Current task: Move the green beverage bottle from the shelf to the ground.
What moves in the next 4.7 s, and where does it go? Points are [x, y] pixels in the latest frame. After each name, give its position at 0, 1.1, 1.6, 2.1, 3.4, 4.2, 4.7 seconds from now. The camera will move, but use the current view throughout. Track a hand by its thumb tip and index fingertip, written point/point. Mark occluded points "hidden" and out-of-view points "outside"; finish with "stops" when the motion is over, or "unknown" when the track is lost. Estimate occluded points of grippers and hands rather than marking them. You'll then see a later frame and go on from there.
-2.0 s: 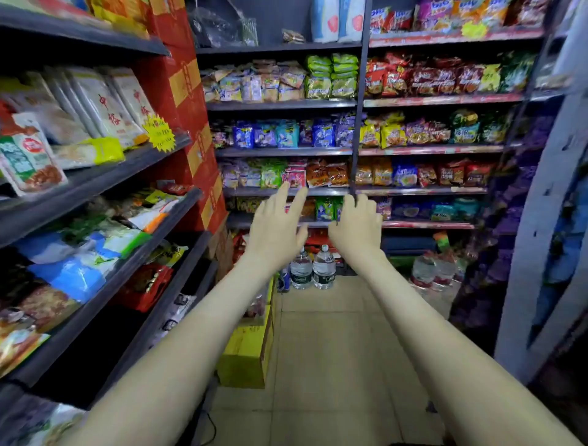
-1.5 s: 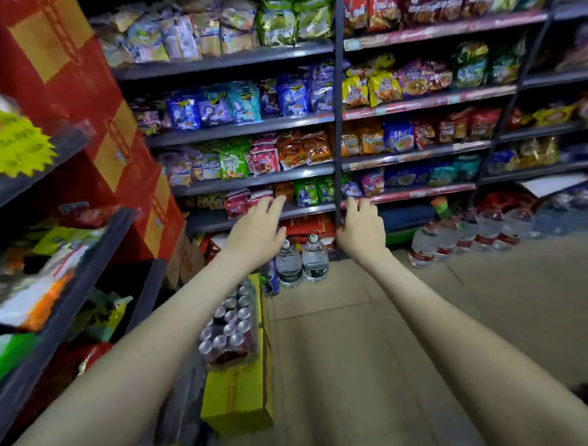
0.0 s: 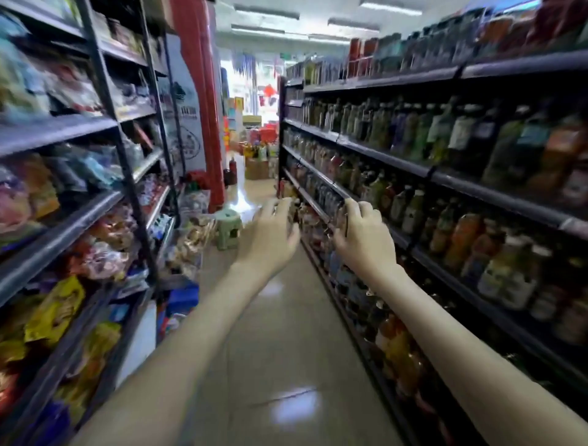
green tea bottle with lime cap: hidden hidden hidden [317, 112] [317, 112] [311, 114] [300, 110]
left hand: [293, 225]/[289, 200] [275, 122]/[276, 115] [265, 109]/[266, 102] [289, 100]/[290, 94] [307, 113]/[310, 106] [310, 119]/[312, 106] [304, 118]/[308, 109]
right hand: [341, 232]/[349, 205] [291, 122]/[298, 111] [278, 106]/[281, 96] [299, 97]/[302, 88] [308, 113]/[311, 104] [311, 114]/[313, 106] [303, 113]/[301, 108]

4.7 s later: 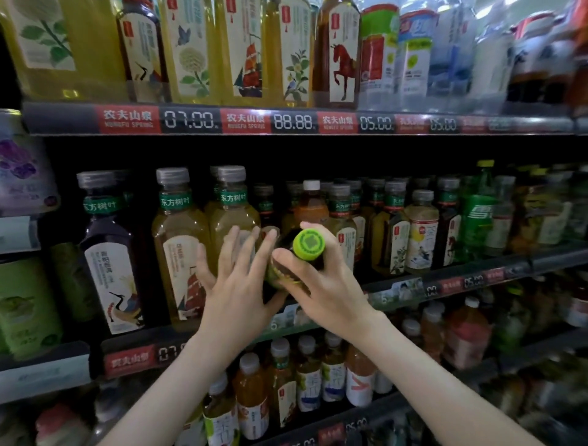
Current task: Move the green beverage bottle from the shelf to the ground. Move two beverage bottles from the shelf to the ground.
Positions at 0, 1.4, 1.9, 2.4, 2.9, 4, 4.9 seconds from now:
green tea bottle with lime cap: [296, 259] outside outside outside stops
pale yellow tea bottle with illustrated white label: [420, 232] [420, 232] [420, 232] [420, 232] [420, 232] [429, 235] [437, 349]
left hand: [284, 289]/[270, 230] outside outside outside [470, 316]/[457, 302] [418, 244]/[411, 209] [464, 378]/[426, 340]
right hand: [283, 270]/[279, 247] outside outside outside [475, 312]/[476, 280] [422, 240]/[422, 208] [448, 330]/[441, 315]

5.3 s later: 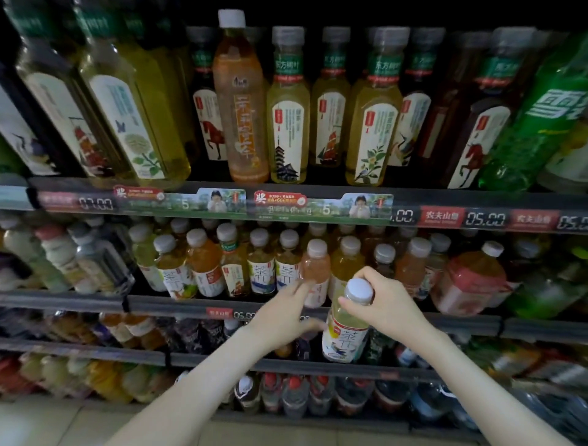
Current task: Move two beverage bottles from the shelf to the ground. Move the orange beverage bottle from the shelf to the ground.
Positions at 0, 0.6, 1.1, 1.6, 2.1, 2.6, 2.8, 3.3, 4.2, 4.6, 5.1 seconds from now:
pale yellow tea bottle with illustrated white label: [347, 324] [370, 327] [330, 285] [320, 279] [317, 280] [320, 295] [328, 360] outside outside stops
peach-colored drink bottle with white cap: [315, 273] [318, 286] [261, 307] [239, 318] [246, 314] [256, 334] [275, 363] outside hidden hidden hidden
left hand: [328, 320]/[316, 273] [329, 265]/[322, 245] [267, 274]/[252, 271] [247, 289]/[233, 287] [249, 291]/[239, 285] [263, 309]/[253, 302] [285, 353]/[275, 342] outside outside [348, 372]/[347, 338] [481, 328]/[476, 284]
right hand: [337, 300]/[355, 292] [368, 299]/[382, 295] [337, 263]/[348, 254] [316, 264]/[326, 248] [313, 269]/[321, 251] [312, 284]/[328, 273] [319, 340]/[329, 327] outside outside [354, 378]/[359, 337] [509, 335]/[520, 295]

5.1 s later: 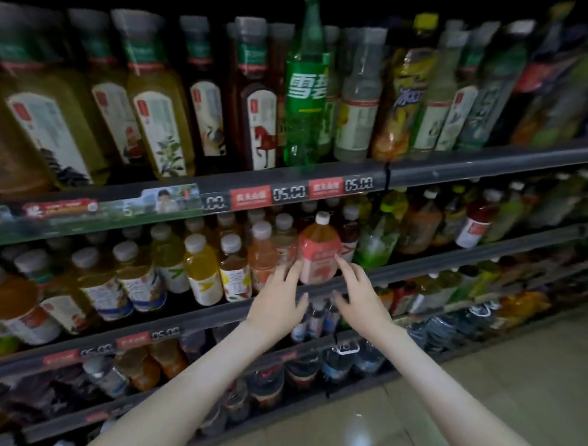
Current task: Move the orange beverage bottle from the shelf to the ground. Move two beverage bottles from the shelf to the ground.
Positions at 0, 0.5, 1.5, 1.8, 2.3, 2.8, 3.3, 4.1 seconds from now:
large orange drink bottle with pink label: [319, 250] [328, 252] [403, 327] [402, 381] outside [379, 441] [474, 406] hidden
left hand: [308, 288]/[302, 251] [329, 234]/[321, 212] [411, 305]/[399, 297] [405, 376]/[391, 361] outside/[368, 434] outside/[371, 429] [499, 340]/[493, 328] outside
right hand: [334, 288]/[337, 252] [381, 262]/[375, 227] [401, 343]/[384, 296] [400, 402]/[389, 365] outside/[371, 434] outside/[378, 430] [497, 342]/[488, 327] outside

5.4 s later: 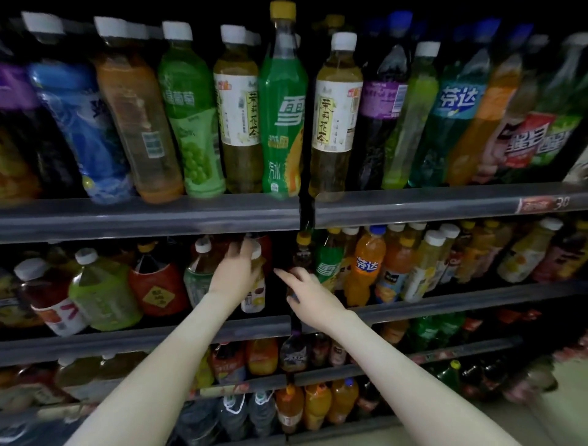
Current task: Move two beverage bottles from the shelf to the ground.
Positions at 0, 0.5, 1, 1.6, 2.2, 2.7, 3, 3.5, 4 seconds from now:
yellow juice bottle with white cap: [254, 280] [365, 269] [490, 285] [514, 270] [452, 268] [425, 271] [416, 263] [434, 254] [434, 254]
orange juice bottle with yellow cap and blue label: [394, 270] [394, 270] [394, 270] [412, 279] [400, 295] [380, 304] [384, 304] [378, 314] [373, 334]
orange Fanta bottle with blue cap: [365, 267] [365, 267] [365, 267] [365, 267] [365, 267] [365, 267] [365, 267] [367, 267] [374, 275]
left hand: [257, 272]/[248, 249] [370, 270]/[358, 247] [428, 260]/[420, 239] [426, 261]/[409, 247] [394, 266]/[391, 276] [374, 276]/[366, 284] [374, 276]/[366, 282] [369, 284]/[357, 290] [368, 309]/[356, 312]
right hand: [289, 292]/[275, 263] [328, 303]/[323, 273] [458, 299]/[456, 282] [474, 285]/[484, 262] [416, 282]/[423, 263] [395, 288]/[399, 268] [396, 265]/[407, 241] [368, 259]/[365, 223] [373, 253]/[376, 235]

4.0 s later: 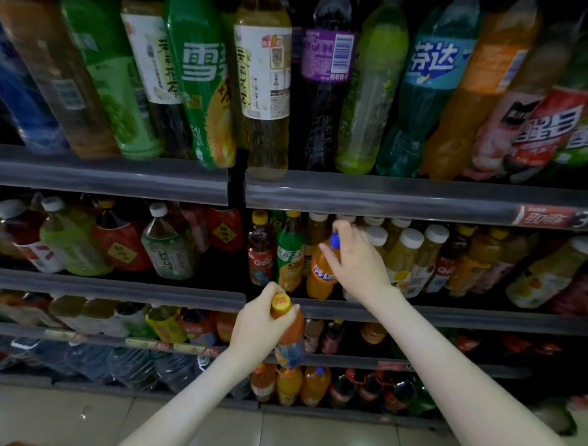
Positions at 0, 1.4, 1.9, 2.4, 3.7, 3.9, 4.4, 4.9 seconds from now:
yellow juice bottle with white cap: [375, 246] [375, 246] [375, 246] [375, 246] [345, 263] [347, 264] [350, 262] [345, 261]
yellow juice bottle with white cap: [424, 260] [424, 260] [424, 260] [424, 260] [424, 260] [424, 260] [419, 261] [408, 274]
orange juice bottle with yellow cap and blue label: [288, 331] outside outside outside hidden hidden hidden hidden
orange Fanta bottle with blue cap: [323, 269] outside outside outside hidden hidden hidden hidden
green Sprite bottle with yellow cap: [290, 251] [290, 251] [290, 251] [290, 251] [290, 251] [290, 251] [290, 251] [288, 236]
left hand: [299, 304]/[284, 304] outside outside/[309, 434] [346, 327]/[346, 297] [345, 258]/[326, 236] [351, 263]/[330, 247] [358, 263]/[330, 241] [311, 262]/[305, 236]
right hand: [321, 245]/[332, 225] outside outside/[327, 414] [372, 337]/[384, 305] [381, 266]/[394, 249] [369, 265]/[382, 251] [422, 256]/[440, 235] [398, 279]/[408, 259]

